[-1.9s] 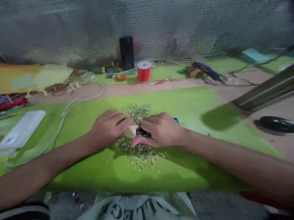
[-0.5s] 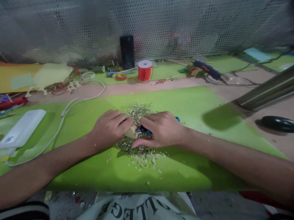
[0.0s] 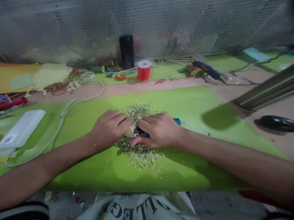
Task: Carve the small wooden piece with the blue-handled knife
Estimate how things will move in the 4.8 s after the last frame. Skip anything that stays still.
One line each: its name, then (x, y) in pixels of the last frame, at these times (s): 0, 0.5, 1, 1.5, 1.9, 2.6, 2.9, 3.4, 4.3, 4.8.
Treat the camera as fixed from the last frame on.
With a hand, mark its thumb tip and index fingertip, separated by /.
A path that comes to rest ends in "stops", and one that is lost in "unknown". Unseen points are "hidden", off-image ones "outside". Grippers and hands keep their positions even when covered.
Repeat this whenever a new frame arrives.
hollow bamboo wood piece: (130, 131) (129, 128) (127, 126) (125, 127) (127, 130) (129, 153) (132, 166) (132, 170) (132, 158) (127, 144)
blue-handled utility knife: (144, 132) (148, 124) (154, 115) (149, 120) (155, 124) (162, 142) (161, 141) (164, 132) (197, 127) (164, 124)
left hand: (133, 129)/(129, 123) (132, 127)/(128, 121) (133, 126)/(133, 121) (130, 128)/(133, 124) (130, 130)/(135, 126) (132, 161)/(147, 142) (139, 170)/(154, 150) (139, 166)/(138, 158) (135, 158)/(138, 147) (134, 153)/(137, 132)
right hand: (130, 143)/(141, 129) (134, 143)/(146, 125) (151, 114)/(152, 113) (148, 121)/(147, 120) (135, 133)/(153, 128) (144, 166)/(158, 141) (144, 158)/(155, 138) (147, 166)/(159, 138) (166, 102)/(197, 141) (148, 126)/(147, 117)

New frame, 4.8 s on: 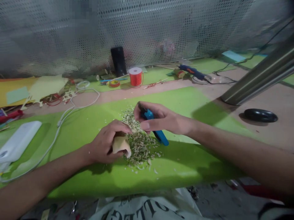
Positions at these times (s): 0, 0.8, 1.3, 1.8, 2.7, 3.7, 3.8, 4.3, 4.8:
hollow bamboo wood piece: (121, 146) (121, 134) (123, 142) (123, 143) (124, 149) (123, 135) (122, 133) (122, 136) (123, 140)
blue-handled utility knife: (153, 124) (145, 130) (142, 138) (140, 140) (138, 146) (143, 127) (143, 128) (141, 127) (140, 131)
left hand: (128, 155)/(130, 134) (125, 132)/(126, 133) (140, 160)/(126, 138) (138, 150)/(123, 142) (136, 155)/(122, 149) (138, 151)/(122, 134) (136, 143)/(122, 134) (135, 143)/(123, 133) (135, 146)/(126, 132)
right hand: (138, 127)/(138, 119) (140, 134)/(142, 134) (142, 141)/(142, 138) (140, 143)/(138, 138) (139, 149)/(136, 140) (132, 138)/(140, 131) (132, 143)/(137, 133) (132, 134)/(142, 134) (131, 135)/(140, 138)

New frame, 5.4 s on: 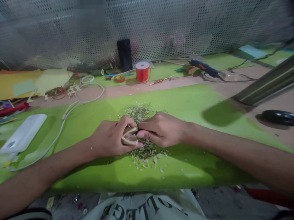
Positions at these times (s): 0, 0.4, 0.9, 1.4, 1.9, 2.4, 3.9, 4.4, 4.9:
hollow bamboo wood piece: (130, 136) (129, 137) (129, 145) (128, 140) (128, 139) (128, 138) (128, 142) (128, 149) (129, 150)
blue-handled utility knife: (145, 131) (142, 132) (146, 138) (145, 132) (145, 129) (144, 129) (147, 129) (148, 133) (148, 139)
left hand: (142, 144)/(131, 126) (142, 145)/(131, 128) (144, 151)/(133, 135) (144, 148)/(132, 131) (143, 147)/(132, 131) (141, 146)/(131, 131) (142, 148)/(131, 139) (142, 150)/(130, 142) (140, 150)/(131, 143)
right hand: (137, 135)/(145, 137) (139, 138)/(146, 136) (145, 146)/(149, 140) (141, 138)/(148, 136) (142, 135)/(149, 134) (139, 135)/(146, 134) (139, 136)/(154, 137) (139, 141)/(155, 142) (138, 145)/(144, 152)

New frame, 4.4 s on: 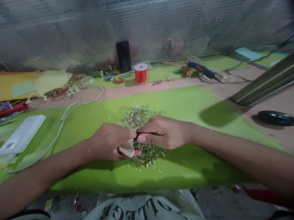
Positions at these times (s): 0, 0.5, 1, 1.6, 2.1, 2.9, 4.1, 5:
hollow bamboo wood piece: (127, 149) (128, 151) (125, 141) (125, 138) (126, 141) (125, 145) (123, 139) (125, 145)
blue-handled utility knife: (146, 133) (146, 139) (147, 131) (140, 130) (136, 133) (140, 136) (144, 139) (142, 142)
left hand: (140, 151)/(129, 143) (139, 150)/(129, 144) (139, 146)/(128, 135) (140, 143)/(129, 133) (138, 141)/(128, 136) (142, 152)/(128, 142) (136, 143)/(127, 134) (136, 144)/(127, 140)
right hand: (137, 142)/(153, 143) (136, 145)/(142, 152) (137, 136)/(148, 138) (135, 134)/(145, 137) (132, 138)/(139, 139) (134, 143)/(144, 145) (145, 142)/(144, 138) (143, 143)/(142, 139)

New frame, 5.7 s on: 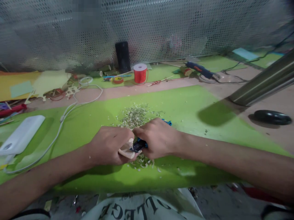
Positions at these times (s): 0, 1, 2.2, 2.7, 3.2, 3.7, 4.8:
hollow bamboo wood piece: (127, 150) (125, 136) (127, 143) (127, 143) (129, 146) (127, 138) (128, 137)
blue-handled utility knife: (141, 145) (141, 134) (141, 138) (142, 139) (143, 140) (145, 132) (144, 131)
left hand: (135, 146)/(127, 145) (138, 140)/(124, 132) (140, 143)/(129, 138) (141, 146)/(129, 138) (140, 151)/(127, 141) (137, 137)/(124, 132) (138, 136)/(125, 132)
right hand: (143, 145)/(139, 139) (141, 137)/(142, 133) (143, 141)/(140, 135) (141, 142)/(139, 138) (144, 141)/(144, 138) (138, 135)/(138, 131) (137, 136)/(134, 132)

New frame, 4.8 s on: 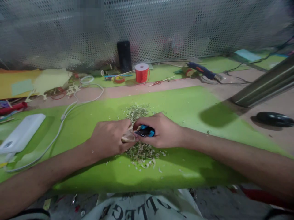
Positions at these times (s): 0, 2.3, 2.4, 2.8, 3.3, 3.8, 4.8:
hollow bamboo wood piece: (129, 136) (113, 135) (114, 136) (114, 137) (122, 136) (125, 135) (127, 138)
blue-handled utility knife: (146, 131) hidden hidden hidden (186, 126) (145, 128) (138, 130)
left hand: (139, 136)/(126, 131) (115, 120)/(128, 132) (115, 120)/(128, 133) (122, 127)/(130, 134) (135, 146)/(130, 139) (134, 140)/(128, 136) (133, 140)/(129, 137)

